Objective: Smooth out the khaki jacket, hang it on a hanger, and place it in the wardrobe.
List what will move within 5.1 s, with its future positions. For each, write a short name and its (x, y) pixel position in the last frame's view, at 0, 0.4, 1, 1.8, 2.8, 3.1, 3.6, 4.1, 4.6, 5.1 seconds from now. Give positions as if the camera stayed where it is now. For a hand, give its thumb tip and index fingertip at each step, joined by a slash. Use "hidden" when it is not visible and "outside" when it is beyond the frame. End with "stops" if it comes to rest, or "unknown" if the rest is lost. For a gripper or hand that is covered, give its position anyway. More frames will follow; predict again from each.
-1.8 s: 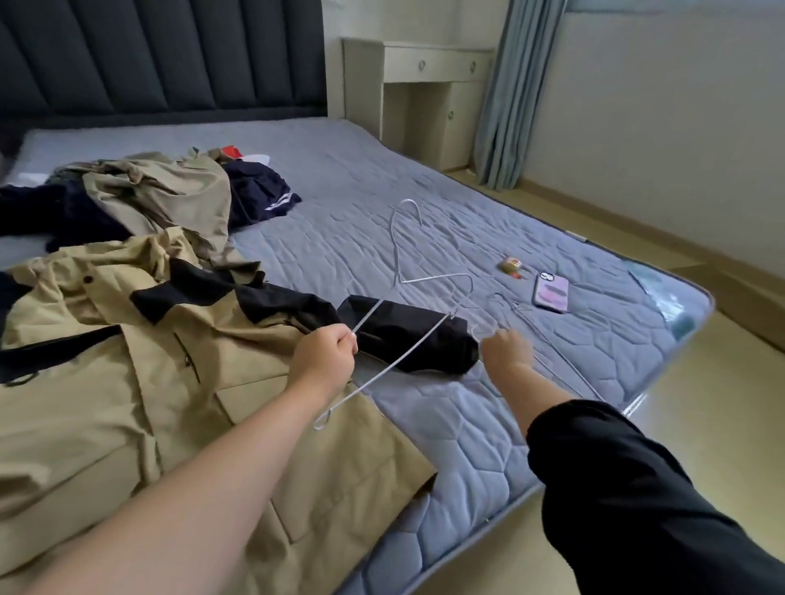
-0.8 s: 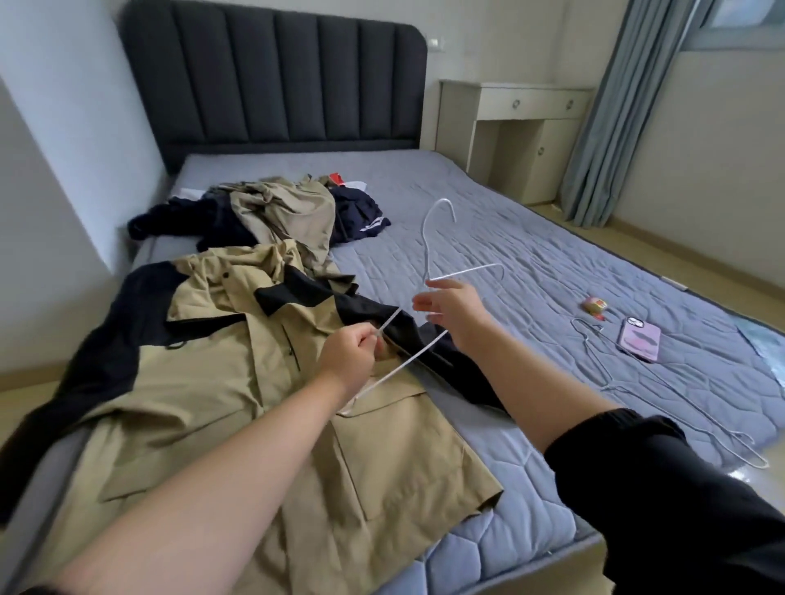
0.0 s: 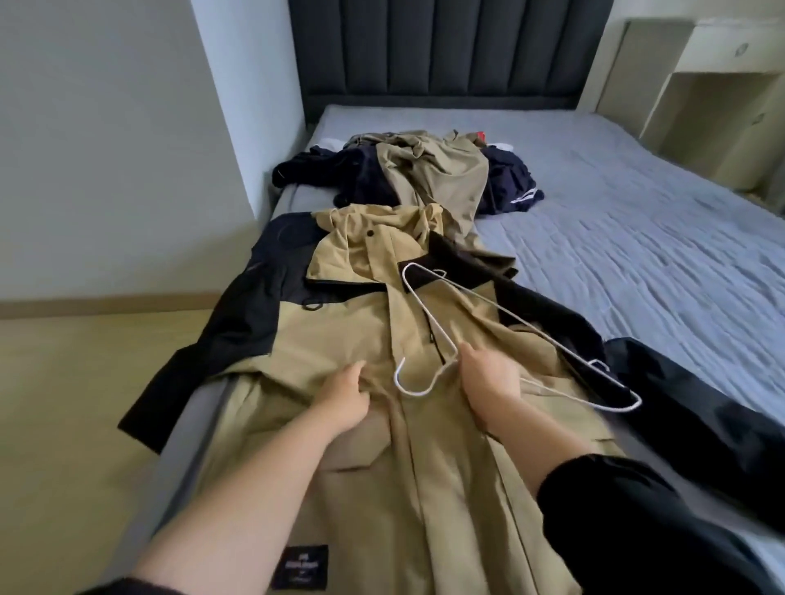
white wire hanger: (493, 343) (485, 355) (487, 353) (445, 307) (443, 243) (414, 208) (338, 202) (263, 250) (301, 273) (337, 271)
khaki and black jacket: (411, 405) (411, 405) (415, 380) (387, 435) hidden hidden hidden outside hidden hidden
left hand: (363, 389)/(365, 360) (345, 310)/(337, 297) (335, 285)/(327, 282) (278, 249)/(285, 254) (369, 251)/(303, 134) (381, 212)/(363, 193) (281, 195)/(295, 206) (162, 228)/(179, 245) (245, 257)/(244, 294) (247, 211)/(229, 253)
right hand: (472, 359)/(464, 356) (473, 382)/(472, 368) (473, 380)/(473, 363) (447, 277)/(460, 318) (367, 118)/(437, 175) (367, 129)/(418, 175) (589, 247)/(626, 246) (636, 237)/(658, 249) (347, 263)/(347, 306) (448, 193)/(471, 239)

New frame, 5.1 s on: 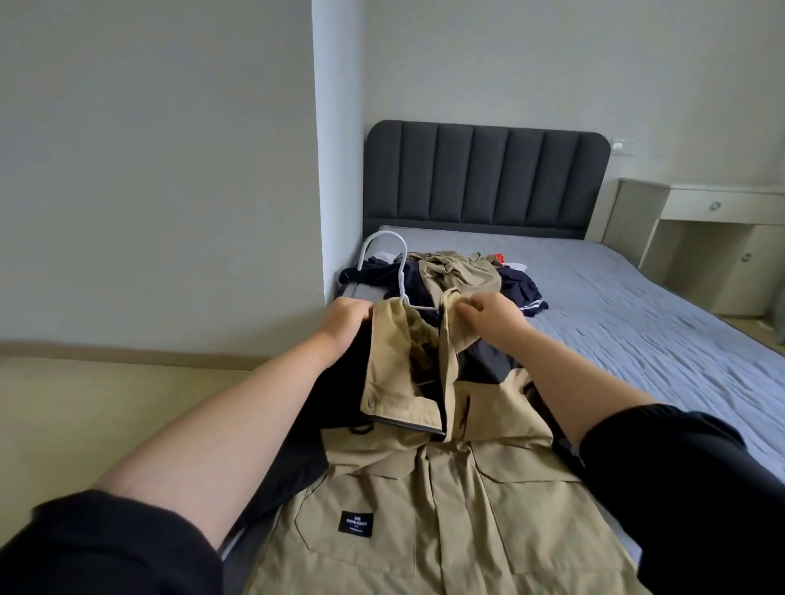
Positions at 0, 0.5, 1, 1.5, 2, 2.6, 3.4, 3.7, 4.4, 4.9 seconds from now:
white wire hanger: (406, 331) (408, 323) (418, 326) (420, 236) outside outside outside outside outside outside
khaki and black jacket: (435, 460) (435, 461) (442, 451) (428, 301) outside outside outside outside outside outside
left hand: (376, 304)/(369, 318) (393, 314)/(376, 329) (400, 311)/(381, 325) (405, 192)/(387, 199) outside outside outside outside outside outside
right hand: (457, 303)/(467, 323) (421, 309)/(420, 319) (435, 311)/(447, 321) (459, 203)/(454, 205) outside outside outside outside outside outside

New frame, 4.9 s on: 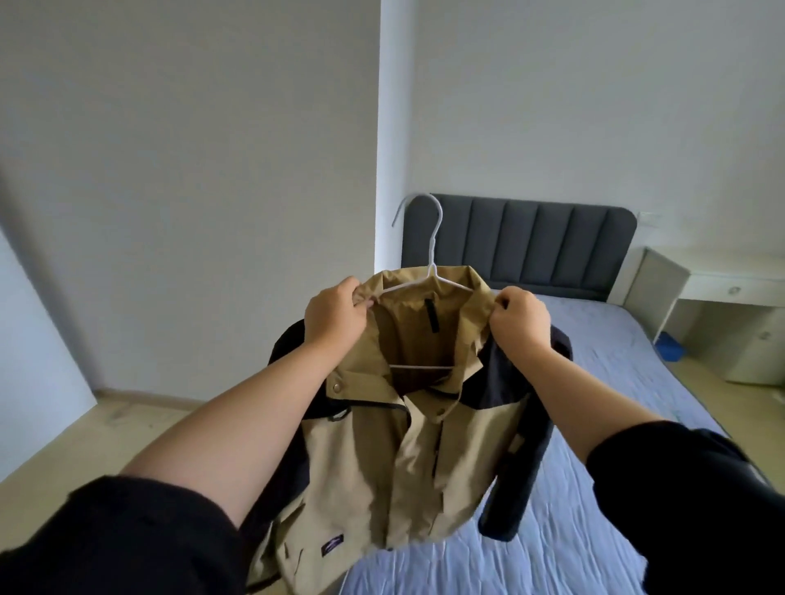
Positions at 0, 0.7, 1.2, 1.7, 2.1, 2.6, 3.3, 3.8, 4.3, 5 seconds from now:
white wire hanger: (430, 297) (461, 343) (478, 422) (452, 436) stops
khaki and black jacket: (411, 436) (455, 508) (459, 551) (446, 557) (438, 568) (438, 573) (441, 579) (441, 573) (441, 555) (441, 541)
left hand: (368, 296)/(357, 302) (397, 349)/(389, 362) (437, 421)/(433, 425) (428, 484)/(423, 457) (434, 545)/(433, 537) outside/(455, 574) (452, 590)/(425, 547) (451, 594)/(428, 545) (452, 546)/(428, 512) (449, 517)/(425, 492)
right hand: (506, 309)/(498, 317) (538, 357)/(535, 359) (528, 447)/(525, 451) (495, 490)/(499, 474) (463, 525)/(459, 506) (459, 545)/(450, 534) (452, 552)/(459, 563) (449, 552)/(451, 561) (453, 519)/(456, 523) (456, 498)/(458, 503)

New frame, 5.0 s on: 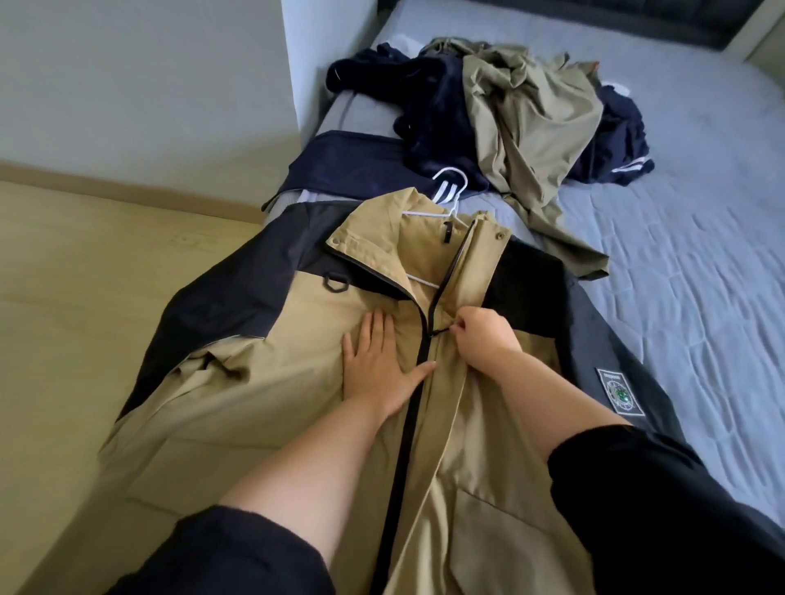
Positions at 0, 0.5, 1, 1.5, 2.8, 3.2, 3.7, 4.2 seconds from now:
white wire hanger: (449, 227) (449, 227) (449, 227) (449, 227) (437, 259) (448, 164) outside hidden
khaki and black jacket: (411, 411) (414, 371) (420, 353) (422, 345) (422, 411) (517, 433) hidden hidden
left hand: (433, 357)/(386, 308) (436, 349)/(395, 293) (438, 310)/(396, 261) (437, 310)/(400, 260) (411, 346)/(409, 300) (327, 121)/(293, 44) unknown
right hand: (453, 322)/(455, 331) (452, 257)/(456, 263) (460, 270)/(463, 277) (477, 213)/(472, 216) (476, 290)/(493, 308) (552, 147)/(584, 171) unknown

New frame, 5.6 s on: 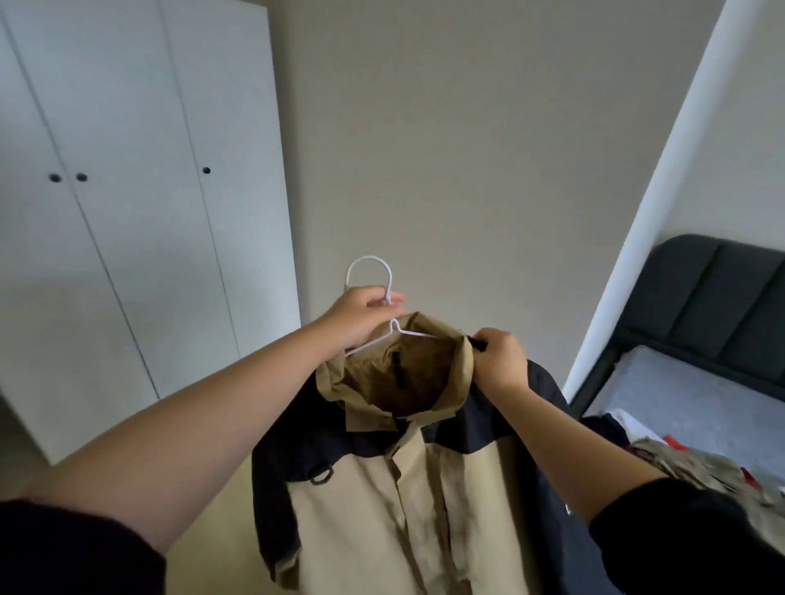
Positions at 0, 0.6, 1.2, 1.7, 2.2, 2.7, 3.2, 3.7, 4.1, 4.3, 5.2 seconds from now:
white wire hanger: (394, 337) (238, 281) (172, 255) (93, 239) (45, 221) (53, 230) (136, 251) (151, 251) (152, 236) (143, 234) (141, 217)
khaki and black jacket: (411, 466) (233, 358) (183, 299) (110, 271) (63, 249) (71, 254) (156, 278) (188, 279) (184, 272) (181, 273) (166, 261)
white wardrobe door with black knob: (141, 196) (141, 196) (141, 196) (141, 196) (138, 171) (139, 172) (215, 155) (213, 166) (212, 165) (213, 162) (203, 160)
left hand: (404, 307)/(407, 307) (235, 225)/(244, 232) (163, 223)/(168, 221) (87, 213)/(89, 216) (51, 200)/(44, 201) (63, 214)/(56, 214) (143, 230)/(138, 233) (140, 227)/(141, 224) (133, 206)/(138, 205) (118, 204)/(121, 200) (124, 189)/(127, 187)
right hand: (469, 345)/(464, 353) (302, 294)/(296, 299) (235, 260)/(238, 265) (140, 223)/(137, 228) (84, 187)/(77, 177) (89, 183)/(87, 184) (173, 179)/(187, 191) (227, 196)/(234, 200) (236, 201)/(240, 205) (236, 194)/(242, 206) (165, 232)/(168, 238)

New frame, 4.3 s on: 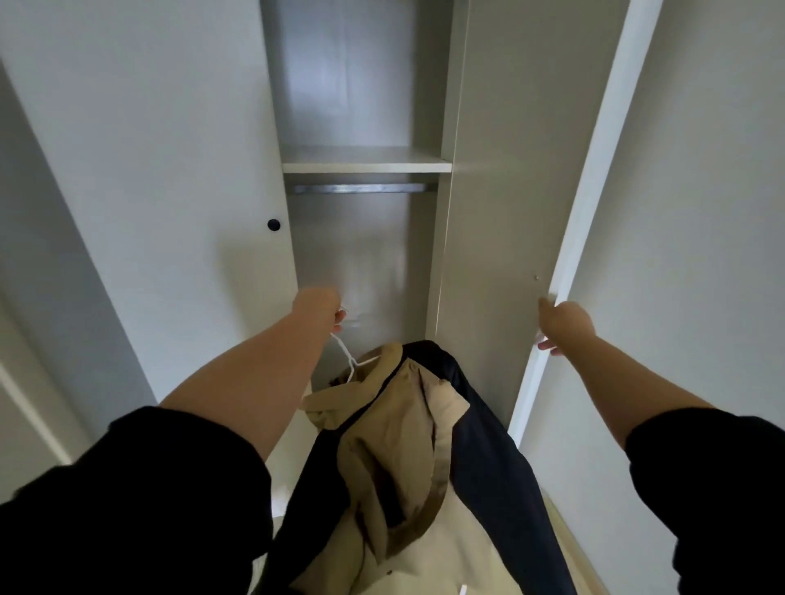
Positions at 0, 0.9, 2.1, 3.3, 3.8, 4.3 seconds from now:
white wire hanger: (355, 366) (362, 310) (336, 282) (166, 325) (139, 320) (219, 275)
khaki and black jacket: (399, 478) (378, 412) (366, 363) (173, 474) (179, 453) (237, 376)
white wardrobe door with black knob: (515, 227) (499, 222) (499, 222) hidden hidden hidden
white wardrobe door with black knob: (172, 215) (172, 215) (197, 238) outside outside outside
left hand: (331, 298)/(336, 297) (349, 262)/(355, 259) (286, 289)/(284, 287) outside (54, 384)/(41, 421) (200, 327)/(195, 324)
right hand: (545, 301)/(544, 323) (390, 336)/(392, 344) (338, 293)/(346, 304) (163, 343)/(178, 354) (151, 338)/(157, 349) (229, 290)/(231, 301)

